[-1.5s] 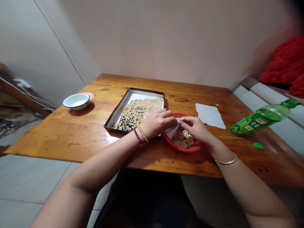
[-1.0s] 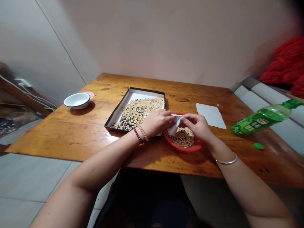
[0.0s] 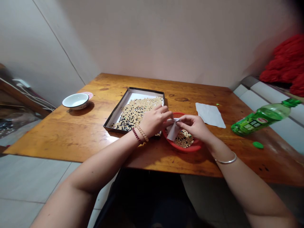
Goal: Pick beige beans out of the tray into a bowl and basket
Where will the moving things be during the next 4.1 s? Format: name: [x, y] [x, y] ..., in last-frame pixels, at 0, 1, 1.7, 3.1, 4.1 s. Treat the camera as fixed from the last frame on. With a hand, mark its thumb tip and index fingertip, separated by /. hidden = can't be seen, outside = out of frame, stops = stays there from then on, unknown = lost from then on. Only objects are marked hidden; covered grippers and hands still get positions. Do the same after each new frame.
folded white tissue: [173, 130] [175, 123] [176, 126] stops
left hand: [173, 121]/[169, 118] [148, 114]/[147, 115] [151, 116]/[148, 116] [151, 117]/[149, 118] [174, 123]/[174, 123]
right hand: [177, 124]/[176, 123] [180, 118]/[179, 118] stops

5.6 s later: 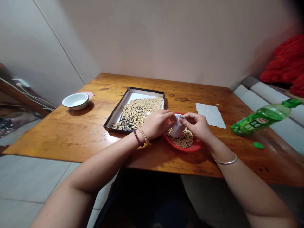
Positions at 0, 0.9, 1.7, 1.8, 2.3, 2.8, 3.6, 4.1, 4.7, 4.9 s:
left hand: [177, 122]/[174, 122] [178, 123]/[174, 122] [144, 110]/[142, 111] [144, 111]/[141, 110] [135, 108]/[136, 108] [135, 111]/[136, 111] unknown
right hand: [179, 120]/[180, 121] [182, 118]/[180, 122] [177, 122]/[176, 122] [177, 121]/[177, 122] [177, 123]/[176, 126] [179, 121]/[178, 124] [180, 127]/[181, 126] [181, 123]/[179, 122] stops

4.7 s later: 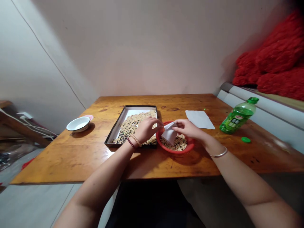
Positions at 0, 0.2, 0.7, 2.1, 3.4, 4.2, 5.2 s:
left hand: [162, 126]/[161, 126] [165, 130]/[165, 129] [167, 132]/[167, 132] [170, 131]/[168, 128] [139, 127]/[139, 127] [142, 128]/[140, 129] [170, 131]/[168, 131]
right hand: [172, 129]/[171, 128] [172, 129]/[171, 128] [171, 132]/[169, 131] [170, 133]/[166, 133] [171, 128]/[172, 128] [172, 127]/[174, 128] [170, 130]/[167, 130]

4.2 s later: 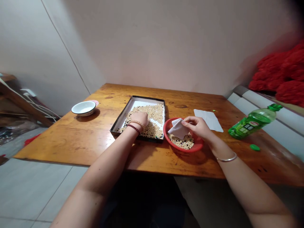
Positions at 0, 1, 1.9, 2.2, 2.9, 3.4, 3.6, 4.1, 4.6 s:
left hand: [148, 120]/[145, 120] [179, 127]/[176, 127] [146, 115]/[146, 116] [145, 116]/[146, 117] [148, 117]/[145, 118] [147, 117]/[146, 119] [147, 118]/[147, 118] [148, 116]/[147, 116] [172, 127]/[171, 126]
right hand: [182, 123]/[182, 125] [180, 126]/[176, 126] [180, 124]/[180, 128] [181, 123]/[180, 124] [181, 124]/[182, 125] [181, 123]/[182, 124] stops

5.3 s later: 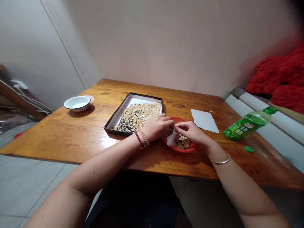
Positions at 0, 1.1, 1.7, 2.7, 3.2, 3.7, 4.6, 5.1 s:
folded white tissue: [172, 137] [175, 129] [174, 131] [172, 136] [173, 132] [171, 131] [174, 135] [173, 131]
left hand: [173, 129]/[170, 128] [145, 118]/[143, 118] [166, 121]/[165, 121] [171, 128]/[168, 128] [169, 123]/[165, 121] [137, 113]/[136, 114] [136, 114]/[136, 114] [146, 110]/[145, 112]
right hand: [174, 129]/[172, 133] [179, 122]/[179, 123] [177, 123]/[177, 123] [173, 129]/[169, 131] [175, 128]/[175, 128] [176, 126]/[177, 129] [176, 125]/[174, 126] [177, 122]/[175, 123]

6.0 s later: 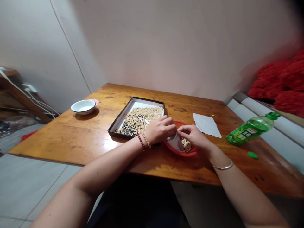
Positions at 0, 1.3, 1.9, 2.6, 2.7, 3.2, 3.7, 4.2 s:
left hand: [176, 131]/[172, 130] [141, 117]/[139, 117] [153, 116]/[152, 117] [172, 127]/[171, 127] [174, 129]/[174, 129] [176, 132]/[175, 131] [172, 130]/[173, 130] [175, 132]/[172, 131]
right hand: [176, 132]/[175, 135] [177, 129]/[179, 133] [177, 129]/[178, 130] [177, 127]/[177, 128] [177, 127]/[177, 128] [178, 128]/[177, 128] [178, 128]/[177, 128] [176, 130]/[172, 130]

